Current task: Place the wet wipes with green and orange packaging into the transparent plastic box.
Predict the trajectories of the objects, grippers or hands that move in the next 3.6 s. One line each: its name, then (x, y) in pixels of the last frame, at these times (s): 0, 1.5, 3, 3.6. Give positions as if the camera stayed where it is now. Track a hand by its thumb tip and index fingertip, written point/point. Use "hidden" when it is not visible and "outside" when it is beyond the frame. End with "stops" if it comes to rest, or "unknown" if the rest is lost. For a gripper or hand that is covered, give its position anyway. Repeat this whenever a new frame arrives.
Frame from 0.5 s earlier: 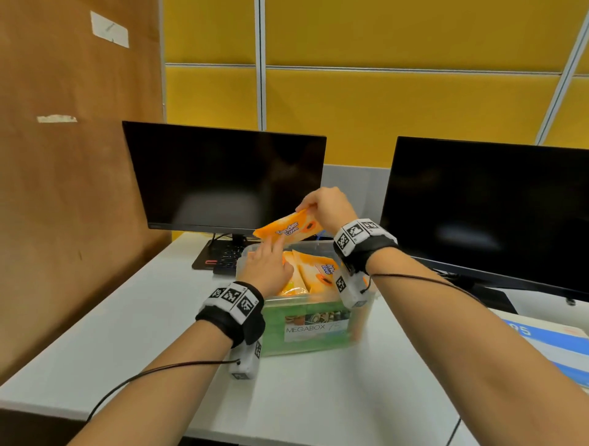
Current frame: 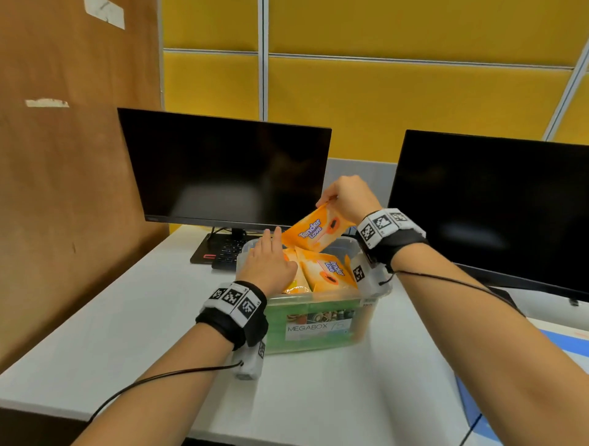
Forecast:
orange wet wipes pack: (316, 230) (348, 271) hidden hidden
transparent plastic box: (313, 303) (310, 305) (291, 296) (304, 301)
blue cardboard box: (557, 359) (557, 359) (395, 324) (387, 307)
left hand: (287, 259)/(277, 228) (332, 312)/(345, 284) (242, 264)/(250, 246) (269, 268)/(251, 261)
right hand: (328, 203)/(318, 206) (372, 273)/(367, 260) (410, 284)/(403, 272) (410, 288)/(407, 265)

